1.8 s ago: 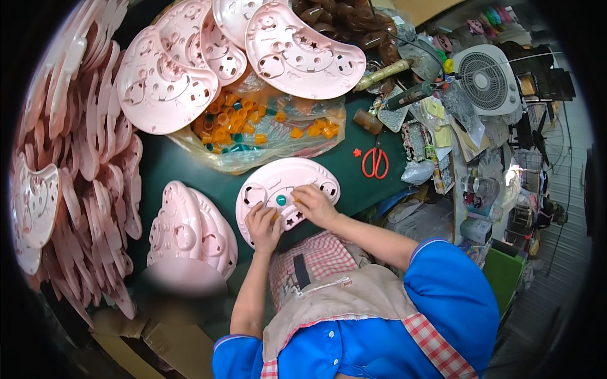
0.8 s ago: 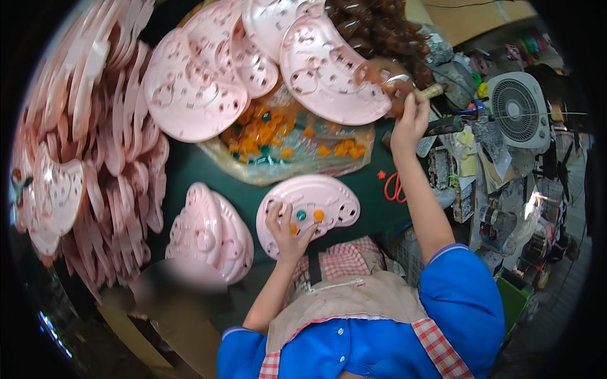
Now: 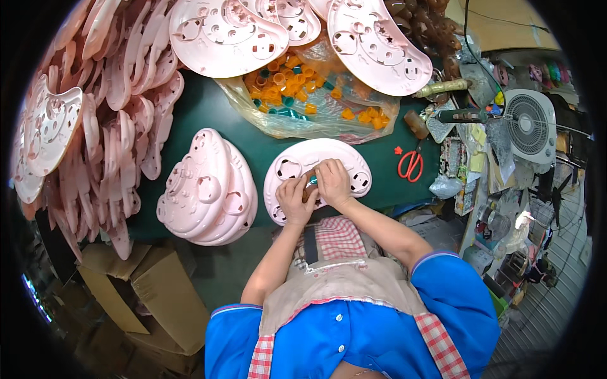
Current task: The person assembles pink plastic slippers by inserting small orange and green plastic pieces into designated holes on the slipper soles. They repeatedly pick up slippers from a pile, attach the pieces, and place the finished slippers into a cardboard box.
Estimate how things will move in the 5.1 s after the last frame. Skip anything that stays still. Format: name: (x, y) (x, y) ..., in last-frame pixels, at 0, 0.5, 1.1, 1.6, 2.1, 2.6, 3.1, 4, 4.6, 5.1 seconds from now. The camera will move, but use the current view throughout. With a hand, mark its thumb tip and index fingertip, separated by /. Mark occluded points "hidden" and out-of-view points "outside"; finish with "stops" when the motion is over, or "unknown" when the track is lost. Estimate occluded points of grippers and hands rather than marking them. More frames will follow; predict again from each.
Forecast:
pink crescent plastic panel: (318, 171) (320, 162) (258, 22) (210, 58) stops
pink crescent plastic panel: (194, 185) (194, 185) (198, 180) (198, 189) (330, 177) (329, 169) stops
brown translucent curved cover: (313, 185) (322, 172) hidden hidden hidden hidden hidden hidden hidden hidden
orange plastic button: hidden hidden hidden hidden (370, 145) (343, 173) (342, 178) (340, 175) (338, 184) hidden
green plastic button: hidden hidden hidden hidden hidden hidden (324, 96) (322, 173) stops
left hand: (315, 192)/(304, 178) (322, 174)/(320, 164) (190, 179)/(174, 168) (185, 193)/(177, 183) (317, 188)/(324, 188) (307, 132)/(307, 129) (308, 153)/(307, 142) (325, 178)/(321, 170) (337, 193)/(338, 179) (323, 201)/(310, 180)
right hand: (317, 173)/(318, 168) (324, 171)/(327, 163) (329, 86)/(330, 64) (307, 112)/(304, 104) (367, 147)/(369, 138) (335, 171)/(342, 163) (328, 111)/(325, 100) (333, 185)/(339, 175) (441, 59)/(448, 61) (342, 204)/(344, 177)

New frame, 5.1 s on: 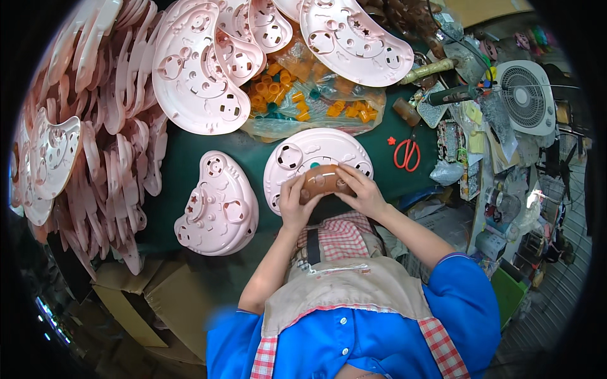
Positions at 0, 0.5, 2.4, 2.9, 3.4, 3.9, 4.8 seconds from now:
pink crescent plastic panel: (318, 164) (313, 160) (218, 20) stops
brown translucent curved cover: (323, 181) (313, 168) hidden hidden hidden hidden hidden
green plastic button: hidden hidden (309, 192) (310, 185) (312, 178) (314, 171) (314, 171)
orange plastic button: hidden hidden (318, 181) (330, 171) (334, 174) stops
left hand: (319, 197)/(304, 177) (313, 168)/(306, 159) (302, 183)/(311, 179) (320, 172)/(317, 162) (316, 185)/(322, 175) (300, 123)/(298, 111) (310, 192)/(306, 181)
right hand: (338, 197)/(336, 170) (315, 163)/(316, 158) (319, 182)/(315, 172) (328, 175)/(332, 169) (343, 136)/(349, 134) (405, 45)/(408, 42) (334, 115)/(326, 106)

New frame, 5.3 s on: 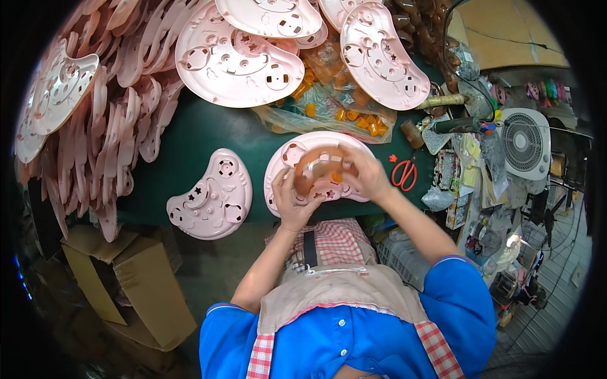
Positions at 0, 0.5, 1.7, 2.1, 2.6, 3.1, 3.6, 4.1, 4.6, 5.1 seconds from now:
pink crescent plastic panel: (321, 166) (321, 166) (325, 172) (322, 193) (318, 210) outside stops
brown translucent curved cover: (321, 166) (314, 173) (321, 188) (325, 210) (326, 235) hidden hidden hidden hidden hidden
green plastic button: (319, 169) (319, 169) (320, 187) (326, 208) hidden hidden hidden hidden hidden hidden
orange plastic button: (337, 176) hidden (341, 195) (347, 212) hidden hidden hidden hidden hidden hidden
orange plastic button: (305, 184) (306, 182) (300, 195) (308, 221) hidden hidden hidden hidden hidden hidden
orange plastic button: hidden hidden hidden hidden hidden hidden hidden (335, 114) (316, 165) hidden
left hand: (321, 193)/(295, 168) (316, 181)/(304, 166) (252, 180)/(269, 178) (261, 202)/(280, 200) (286, 187)/(292, 190) (318, 202)/(313, 178) (297, 103)/(291, 97) (321, 158)/(321, 148) (308, 175)/(303, 160) (314, 178)/(316, 166)
right hand: (343, 177)/(344, 155) (320, 161)/(324, 158) (360, 174)/(363, 159) (359, 182)/(361, 173) (361, 233)/(378, 213) (323, 92)/(319, 82) (339, 174)/(340, 165) (333, 115)/(341, 109) (315, 172)/(322, 163) (335, 171)/(344, 168)

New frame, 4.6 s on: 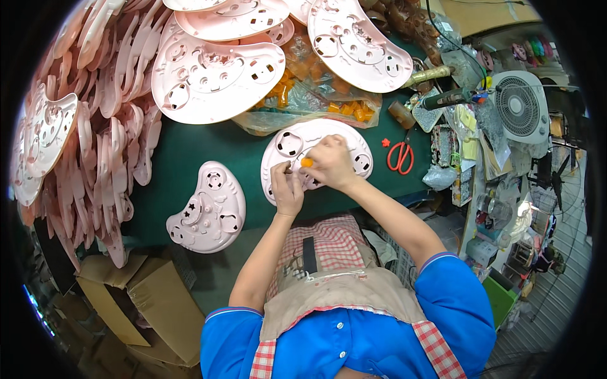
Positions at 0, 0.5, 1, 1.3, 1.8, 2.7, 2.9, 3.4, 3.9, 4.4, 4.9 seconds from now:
pink crescent plastic panel: (316, 156) (316, 156) (316, 156) (316, 156) (316, 156) (316, 156) (313, 155) (316, 159) (218, 28) stops
pink crescent plastic panel: (211, 208) (211, 208) (211, 208) (211, 208) (211, 208) (211, 208) (211, 208) (211, 208) (220, 208) (304, 167) (314, 165)
brown translucent curved cover: hidden hidden hidden (396, 13) (324, 160) (316, 163) (309, 162) (315, 171) hidden hidden hidden
orange plastic button: (332, 160) (331, 159) (334, 159) (334, 159) (334, 159) (334, 159) (334, 163) (333, 172) hidden hidden hidden
orange plastic button: (306, 162) hidden hidden hidden hidden (301, 175) (300, 175) (297, 178) hidden hidden hidden
left hand: (300, 174)/(291, 160) (307, 176)/(306, 163) (305, 182)/(305, 163) (315, 174)/(309, 165) (318, 183)/(289, 153) (312, 175)/(298, 161) (312, 168)/(304, 157) (274, 174)/(260, 172) (212, 215)/(195, 210) (294, 179)/(324, 197) (282, 105)/(278, 96)
right hand: (306, 170)/(311, 159) (327, 165)/(335, 160) (403, 47)/(415, 44) (386, 14)/(395, 15) (358, 173)/(345, 176) (329, 168)/(331, 152) (314, 158)/(316, 151) (349, 155)/(356, 146) (293, 56)/(288, 46) (311, 105)/(311, 96) (310, 158)/(314, 141)

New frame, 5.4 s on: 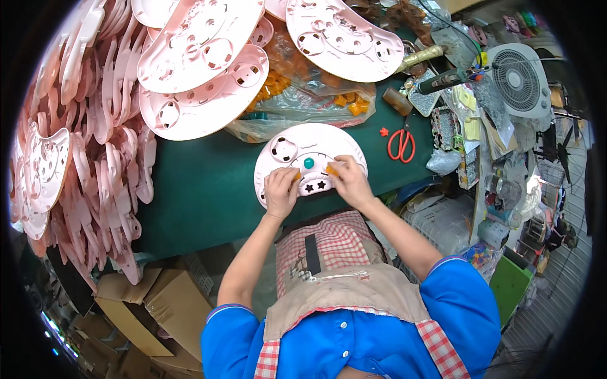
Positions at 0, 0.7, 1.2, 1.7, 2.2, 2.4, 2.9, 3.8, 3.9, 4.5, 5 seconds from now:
pink crescent plastic panel: (203, 104) (203, 104) (203, 104) (203, 104) (203, 104) (203, 104) (203, 104) (203, 104) (203, 104) (171, 91) (186, 90)
pink crescent plastic panel: (201, 40) (201, 40) (201, 40) (201, 40) (201, 40) (201, 40) (201, 40) (201, 40) (201, 40) (201, 40) (223, 27)
pink crescent plastic panel: (310, 159) (310, 159) (310, 159) (310, 159) (310, 159) (313, 163) (311, 157) (291, 88) (209, 16) (153, 26) (153, 26)
pink crescent plastic panel: (340, 40) (340, 40) (340, 40) (340, 40) (340, 40) (340, 40) (340, 40) (340, 40) (340, 40) (329, 36) (295, 2)
brown translucent curved cover: hidden hidden (376, 5) (336, 198) (316, 171) (307, 170) (322, 162) (287, 138) hidden hidden hidden
left hand: (297, 182)/(297, 170) (309, 191)/(299, 171) (318, 182)/(311, 170) (324, 211)/(316, 184) (315, 185)/(298, 170) (313, 183)/(297, 169) (309, 158)/(306, 151) (218, 176)/(232, 168) (200, 151)/(219, 139) (162, 94)/(164, 94) (187, 95)/(188, 95)
right hand: (331, 177)/(330, 164) (393, 63)/(393, 65) (379, 7)/outside (337, 198)/(328, 181) (333, 182)/(332, 161) (312, 159)/(314, 155) (347, 128)/(339, 114) (372, 178)/(387, 159) (290, 104)/(296, 74) (361, 28)/(366, 31) (300, 2)/outside

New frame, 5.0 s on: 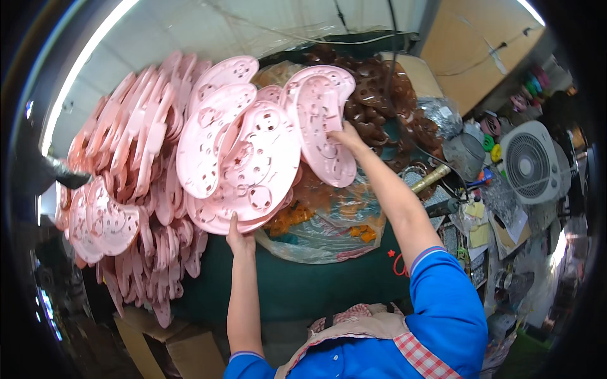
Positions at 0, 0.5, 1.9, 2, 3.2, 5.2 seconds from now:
pink crescent plastic panel: (232, 213) (230, 232) (260, 301) (261, 299) (250, 284) (86, 239)
pink crescent plastic panel: (223, 76) (223, 99) hidden hidden hidden hidden
pink crescent plastic panel: (261, 161) (255, 186) hidden hidden hidden hidden
pink crescent plastic panel: (207, 137) (210, 156) hidden hidden hidden hidden
pink crescent plastic panel: (321, 131) (340, 149) (272, 284) (273, 285) (269, 265) hidden
pink crescent plastic panel: (313, 81) (318, 98) (189, 291) (189, 292) (199, 252) hidden
left hand: (233, 213)/(234, 209) (234, 244)/(231, 232) (270, 311)/(266, 302) (272, 311)/(266, 302) (251, 296)/(248, 289) (82, 215)/(86, 209)
right hand: (324, 133)/(330, 123) (356, 153)/(353, 145) (288, 286)/(281, 269) (288, 287)/(282, 270) (284, 247)/(277, 217) (109, 102)/(121, 95)

